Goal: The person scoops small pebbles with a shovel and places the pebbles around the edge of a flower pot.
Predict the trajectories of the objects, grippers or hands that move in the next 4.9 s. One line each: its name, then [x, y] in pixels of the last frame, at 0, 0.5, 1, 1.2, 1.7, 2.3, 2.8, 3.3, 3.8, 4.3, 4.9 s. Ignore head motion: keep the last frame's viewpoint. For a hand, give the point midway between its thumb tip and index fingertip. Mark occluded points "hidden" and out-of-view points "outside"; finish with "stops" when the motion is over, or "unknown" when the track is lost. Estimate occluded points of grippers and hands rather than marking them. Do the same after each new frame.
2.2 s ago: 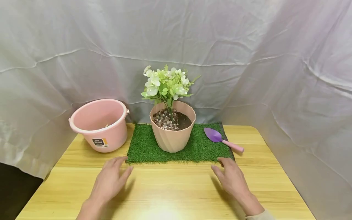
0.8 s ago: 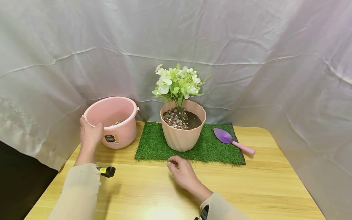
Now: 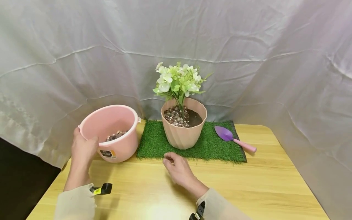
pink plastic bucket of pebbles: [110, 133] [110, 143] [112, 150] [115, 154] [123, 158] [136, 161] [150, 162] [167, 164] [177, 167] [177, 167] [180, 168]
left hand: [86, 132] [83, 141] [85, 146] [88, 149] [96, 153] [111, 155] [126, 156] [141, 159] [147, 158] [153, 145] [155, 146]
right hand: [165, 157] [161, 152] [160, 150] [160, 149] [159, 148] [171, 149] [182, 148] [196, 149] [204, 149] [205, 148] [205, 145]

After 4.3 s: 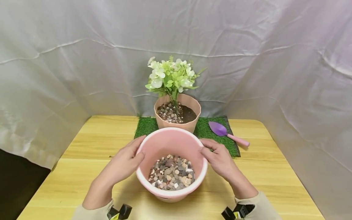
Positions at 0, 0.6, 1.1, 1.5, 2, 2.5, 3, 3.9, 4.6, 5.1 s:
left hand: [146, 142] [149, 144] [162, 139] [161, 141] [158, 142] stops
right hand: [199, 145] [199, 141] [201, 141] [202, 144] [200, 141] [215, 134] [237, 130] [238, 142] [237, 132] [234, 128]

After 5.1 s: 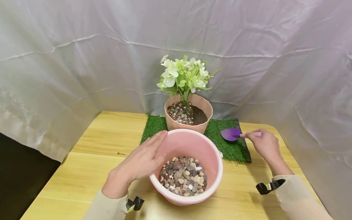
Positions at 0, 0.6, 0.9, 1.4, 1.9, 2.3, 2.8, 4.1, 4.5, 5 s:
purple shovel with pink handle: [241, 135] [243, 124] [221, 144] [208, 154] [206, 154] [203, 151] [204, 152] [195, 156] [192, 156] [187, 160]
large reddish-brown pebble: hidden hidden hidden hidden hidden hidden hidden [175, 164] [172, 166] [166, 171]
right hand: [247, 133] [260, 125] [229, 142] [209, 156] [208, 157] [206, 154] [205, 154] [197, 159] [193, 158] [190, 158]

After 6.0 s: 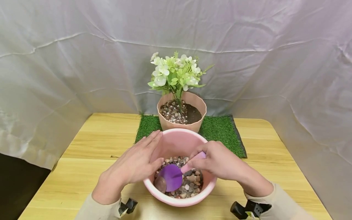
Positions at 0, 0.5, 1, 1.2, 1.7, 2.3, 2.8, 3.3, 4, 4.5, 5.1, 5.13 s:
purple shovel with pink handle: [183, 170] [187, 170] [192, 170] [194, 169] [201, 165] [212, 149] [216, 115] [215, 107] [210, 105] [208, 105] [215, 104] [215, 104]
large reddish-brown pebble: [161, 183] [164, 185] [167, 186] [168, 186] [174, 182] [181, 157] [188, 112] [192, 107] [189, 109] [188, 115] stops
right hand: [188, 166] [197, 163] [204, 161] [207, 160] [215, 155] [231, 141] [233, 112] [225, 103] [219, 100] [213, 99] [222, 98] [223, 98]

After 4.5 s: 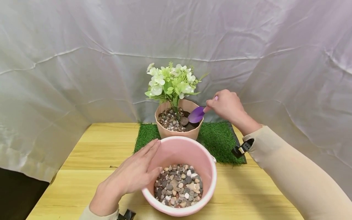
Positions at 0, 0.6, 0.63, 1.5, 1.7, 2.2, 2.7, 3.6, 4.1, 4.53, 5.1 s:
purple shovel with pink handle: [204, 111] [210, 109] [210, 110] [204, 145] [196, 153] [187, 168] [183, 170] [182, 171] [180, 174] [176, 176] [177, 176]
right hand: [209, 105] [216, 104] [218, 104] [215, 141] [206, 150] [194, 168] [186, 168] [187, 161] [185, 167] [181, 172] [182, 169]

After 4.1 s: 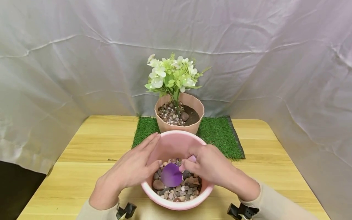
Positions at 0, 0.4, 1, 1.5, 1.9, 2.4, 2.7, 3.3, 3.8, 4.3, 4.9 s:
purple shovel with pink handle: [180, 169] [176, 172] [177, 171] [178, 171] [182, 170] [191, 170] [197, 166] [207, 154] [213, 133] [215, 110] [214, 106]
large tan pebble: [158, 185] [159, 184] [159, 185] [158, 186] [159, 186] [166, 187] [172, 181] [179, 165] [184, 137] [192, 111] [193, 111]
right hand: [186, 162] [181, 168] [183, 164] [184, 161] [192, 159] [204, 158] [211, 156] [224, 146] [231, 125] [231, 104] [228, 101]

